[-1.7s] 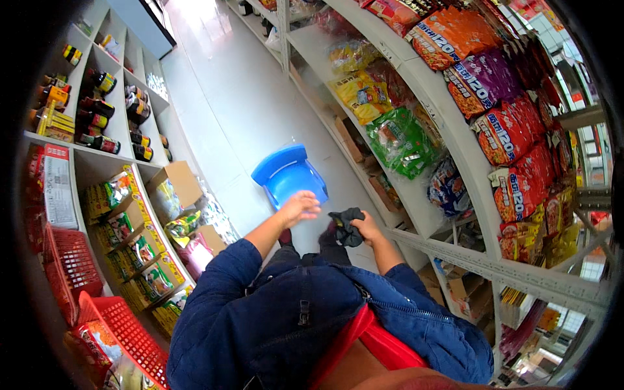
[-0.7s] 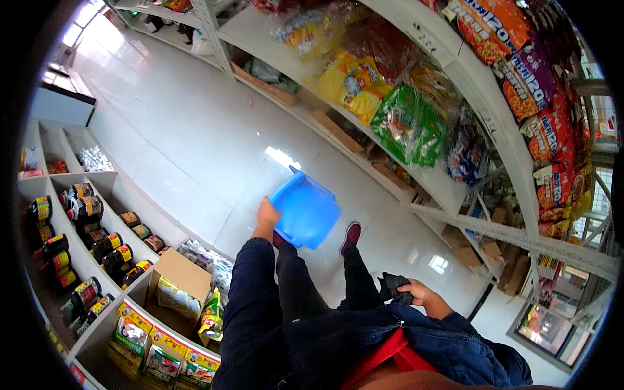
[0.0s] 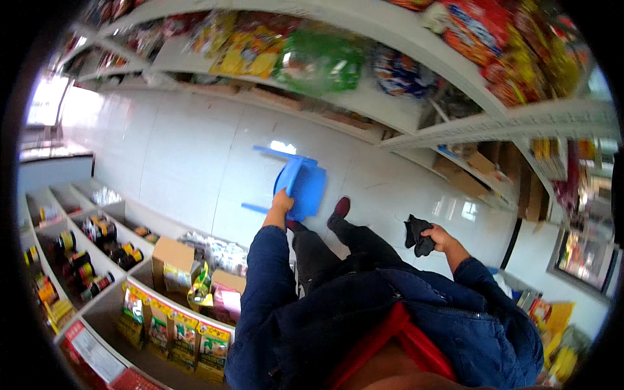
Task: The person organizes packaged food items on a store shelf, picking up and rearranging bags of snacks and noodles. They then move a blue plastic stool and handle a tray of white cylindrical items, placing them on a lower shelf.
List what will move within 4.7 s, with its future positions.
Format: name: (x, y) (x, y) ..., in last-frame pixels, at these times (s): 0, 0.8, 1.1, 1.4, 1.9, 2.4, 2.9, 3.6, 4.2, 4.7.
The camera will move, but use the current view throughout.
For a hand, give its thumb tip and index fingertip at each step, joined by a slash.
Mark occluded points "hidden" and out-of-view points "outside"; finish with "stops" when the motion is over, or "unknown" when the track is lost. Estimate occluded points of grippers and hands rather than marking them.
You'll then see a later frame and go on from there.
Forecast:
small blue plastic chair: (300, 187) (370, 197) (398, 192) (401, 189) (407, 207) (400, 226) (402, 233) (406, 233) (403, 248) (397, 245)
black cleaning cloth: (418, 235) (476, 204) (493, 205) (490, 199) (483, 188) (476, 212) (476, 221) (498, 204) (484, 191) (468, 206)
left hand: (290, 199)/(284, 188) (355, 207)/(345, 201) (383, 202)/(375, 197) (396, 199)/(389, 191) (399, 221)/(394, 217) (395, 247)/(389, 247) (399, 256)/(394, 258) (436, 247)/(428, 248) (433, 245)/(425, 244) (414, 250)/(408, 250)
right hand: (421, 234)/(419, 228) (481, 204)/(477, 197) (498, 206)/(497, 198) (494, 210)/(492, 202) (491, 186)/(484, 177) (482, 213)/(475, 205) (482, 224)/(477, 214) (499, 198)/(494, 191) (488, 194)/(485, 184) (473, 204)/(469, 198)

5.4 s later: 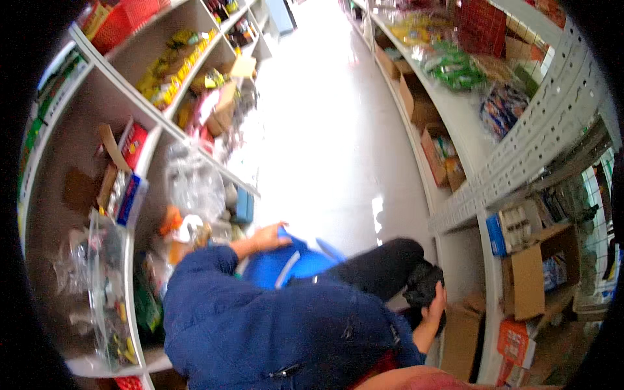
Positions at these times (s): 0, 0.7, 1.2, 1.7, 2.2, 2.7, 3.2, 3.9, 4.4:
small blue plastic chair: (291, 261) (296, 247) stops
black cleaning cloth: (422, 284) (418, 248) (417, 313) (417, 302) (432, 311) (445, 311) (470, 277) (566, 124) (577, 97)
left hand: (292, 241)/(289, 225) (266, 84)/(323, 56) (216, 317)/(262, 376) (185, 283)/(188, 331) (434, 267)/(444, 259) (444, 270)/(452, 265) (427, 272)/(433, 268) (375, 231)/(380, 224) (364, 222)/(369, 215)
right hand: (443, 281)/(437, 279) (435, 275)/(440, 256) (426, 318)/(431, 305) (424, 308)/(430, 293) (436, 322)/(450, 305) (474, 320)/(470, 303) (494, 302)/(492, 282) (538, 112)/(546, 93) (561, 91)/(564, 68)

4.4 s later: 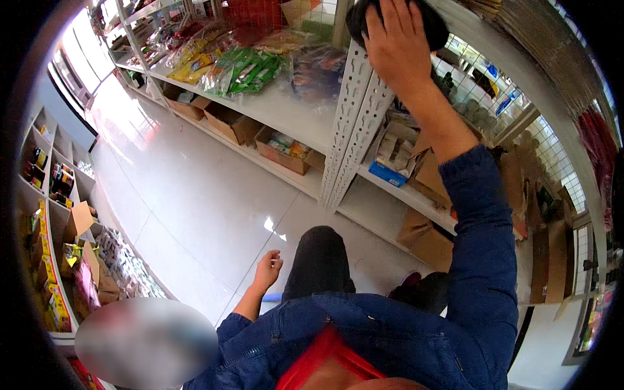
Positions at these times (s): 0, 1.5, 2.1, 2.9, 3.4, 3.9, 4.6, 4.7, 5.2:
black cleaning cloth: (398, 24) (430, 201) (429, 224) (425, 225) (423, 201) (426, 190) stops
blue and white box of white rolls: (395, 155) (400, 155) (401, 164) (400, 179) (399, 172) (405, 173) (398, 170) (395, 171) (386, 187)
left hand: (281, 261)/(278, 253) (380, 161)/(366, 159) (375, 173)/(370, 170) (383, 188)/(369, 179) (383, 182)/(369, 175) (391, 189)/(380, 181) (385, 187)/(371, 179) (382, 188)/(368, 178) (364, 203)/(358, 183)
right hand: (377, 29)/(374, 7) (446, 183)/(440, 182) (436, 213)/(429, 205) (438, 214)/(431, 208) (426, 205)/(437, 184) (476, 107)/(485, 105) (445, 94)/(453, 88) (445, 94)/(456, 84) (433, 182)/(428, 174)

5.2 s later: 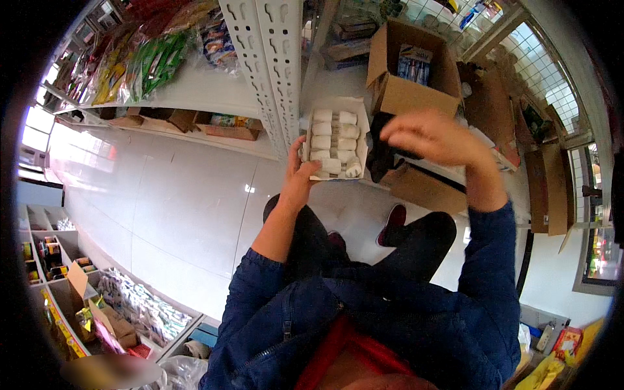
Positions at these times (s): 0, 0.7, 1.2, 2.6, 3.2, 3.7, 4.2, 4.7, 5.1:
black cleaning cloth: (381, 148) (394, 172) (325, 183) (357, 232) (348, 232) (363, 211) (376, 225) (375, 227) (371, 223)
blue and white box of white rolls: (336, 140) (316, 185) (315, 196) (311, 202) (306, 201) (295, 199) (295, 199) (299, 199) (310, 203)
left hand: (317, 163)/(306, 138) (297, 222)/(283, 185) (304, 228)/(288, 195) (294, 232)/(285, 203) (289, 224)/(282, 201) (281, 224)/(272, 205) (285, 223)/(274, 206) (287, 220)/(276, 205) (301, 222)/(290, 205)
right hand: (395, 126)/(388, 115) (419, 169)/(420, 144) (315, 196)/(310, 171) (337, 205)/(333, 198) (329, 211)/(328, 202) (354, 196)/(347, 189) (358, 208)/(359, 206) (354, 218)/(359, 210) (354, 213)/(357, 201)

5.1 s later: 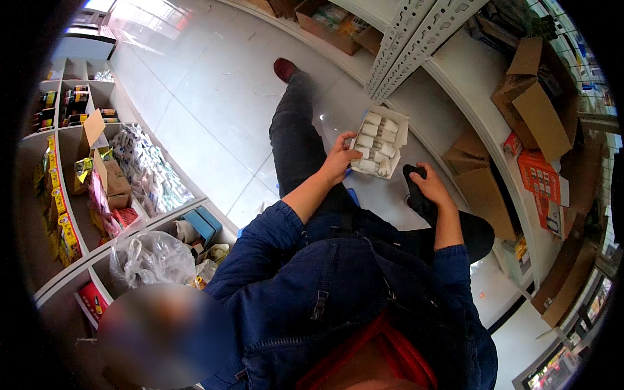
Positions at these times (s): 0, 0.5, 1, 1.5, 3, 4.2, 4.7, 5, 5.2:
black cleaning cloth: (419, 194) (418, 192) (436, 166) (474, 130) (484, 180) (447, 196) (435, 196) (423, 198) (423, 207)
blue and white box of white rolls: (377, 142) (376, 136) (379, 132) (429, 108) (481, 78) (473, 78) (379, 150) (363, 128) (349, 124)
open brown cardboard box with blue packs: (536, 99) (536, 99) (536, 99) (541, 100) (553, 130) stops
left hand: (360, 155)/(356, 134) (354, 149)/(352, 128) (353, 144)/(351, 122) (398, 115)/(395, 90) (467, 67)/(457, 49) (459, 67)/(447, 52) (359, 145)/(361, 135) (354, 133)/(349, 130) (340, 127)/(337, 128)
right hand: (411, 175)/(417, 166) (410, 174)/(408, 164) (445, 146)/(444, 143) (494, 89)/(504, 78) (510, 158)/(506, 148) (464, 173)/(461, 165) (448, 177)/(446, 172) (437, 183)/(436, 179) (434, 196)/(434, 194)

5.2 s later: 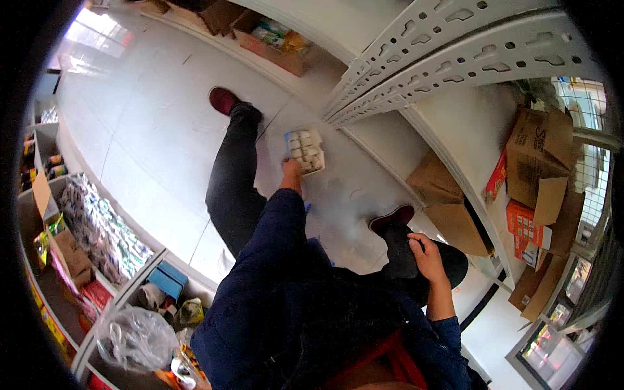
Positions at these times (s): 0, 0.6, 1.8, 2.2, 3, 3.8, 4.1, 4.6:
black cleaning cloth: (401, 252) (389, 206) (412, 217) (401, 226) (426, 227) (453, 242) (451, 243) (476, 229)
open brown cardboard box with blue packs: (539, 161) (539, 161) (539, 161) (539, 161) (539, 161) (545, 164) (548, 160) (559, 148)
left hand: (295, 155)/(292, 156) (345, 171)/(350, 171) (410, 214)/(405, 201) (401, 217)/(395, 204) (452, 217)/(455, 185) (555, 146)/(539, 141) (553, 135)/(542, 134) (551, 110)/(542, 114)
right hand: (412, 240)/(410, 235) (397, 213)/(401, 204) (425, 221)/(431, 207) (411, 224)/(422, 207) (434, 211)/(433, 192) (474, 237)/(466, 223) (472, 237)/(462, 221) (496, 226)/(492, 211)

